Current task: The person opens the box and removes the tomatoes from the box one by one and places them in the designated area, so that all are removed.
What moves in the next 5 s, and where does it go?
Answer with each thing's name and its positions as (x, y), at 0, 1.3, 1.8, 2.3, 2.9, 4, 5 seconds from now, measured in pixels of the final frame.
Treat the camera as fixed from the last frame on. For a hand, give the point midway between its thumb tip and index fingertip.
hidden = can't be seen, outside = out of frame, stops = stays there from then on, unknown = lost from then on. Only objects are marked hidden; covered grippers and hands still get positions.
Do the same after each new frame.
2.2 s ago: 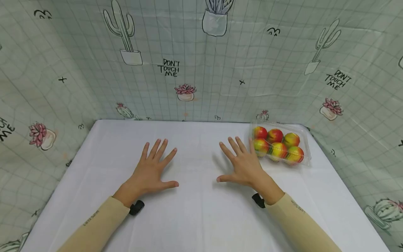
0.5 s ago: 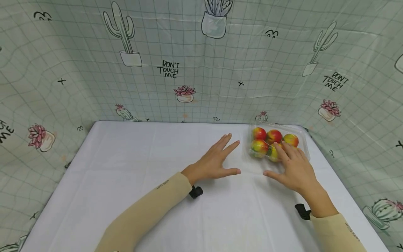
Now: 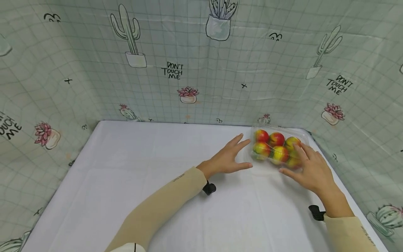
clear plastic box of tomatoes: (280, 147) (280, 147) (280, 147) (278, 147) (271, 148) (257, 149) (236, 149)
left hand: (252, 152) (263, 147) (261, 147) (259, 148) (250, 150) (236, 153) (217, 156)
right hand: (287, 156) (300, 158) (299, 158) (297, 158) (290, 159) (276, 159) (256, 158)

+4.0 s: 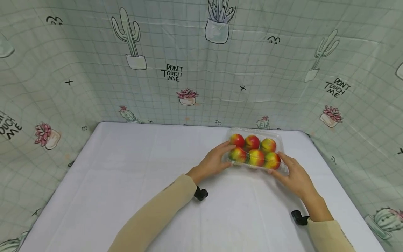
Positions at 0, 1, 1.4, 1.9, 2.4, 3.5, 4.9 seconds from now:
clear plastic box of tomatoes: (255, 150) (235, 150) (227, 150) (219, 150) (212, 151) (201, 155) (196, 157)
left hand: (235, 155) (215, 157) (207, 158) (198, 159) (191, 160) (180, 165) (175, 168)
right hand: (274, 161) (255, 159) (247, 159) (238, 160) (232, 160) (223, 163) (219, 166)

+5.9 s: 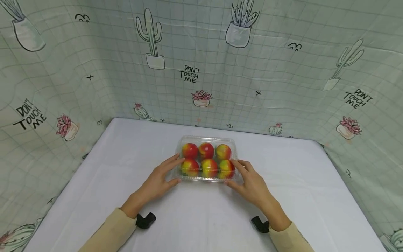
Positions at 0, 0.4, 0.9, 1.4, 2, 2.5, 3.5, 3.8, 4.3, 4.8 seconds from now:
right hand: (229, 170) (229, 170) (227, 169) (205, 169) (191, 169) (188, 169) (183, 169) stops

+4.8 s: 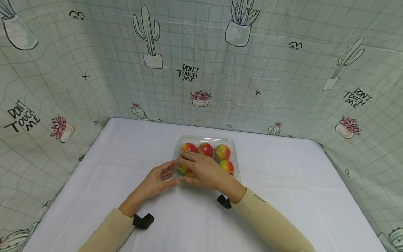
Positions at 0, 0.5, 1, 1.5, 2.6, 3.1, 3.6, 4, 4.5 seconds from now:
right hand: (182, 169) (182, 169) (182, 169) (181, 169) (183, 169) (187, 169) (197, 170) (206, 170) (215, 170)

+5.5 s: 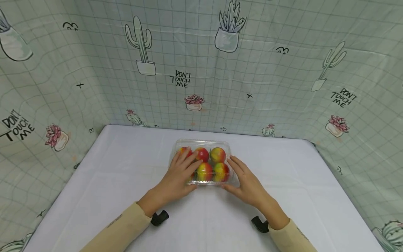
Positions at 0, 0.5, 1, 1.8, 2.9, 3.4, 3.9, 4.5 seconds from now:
left hand: (202, 173) (216, 175) (228, 174) (231, 173) stops

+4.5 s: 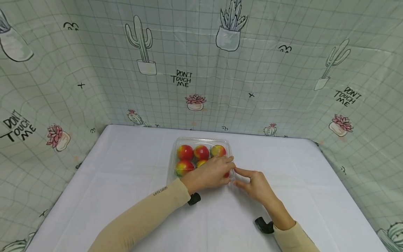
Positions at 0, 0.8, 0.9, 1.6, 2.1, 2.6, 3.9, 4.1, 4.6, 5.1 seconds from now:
left hand: (233, 173) (234, 170) (234, 169) (218, 171) (199, 170) (187, 167) (177, 167) (177, 168) (178, 173) (178, 178)

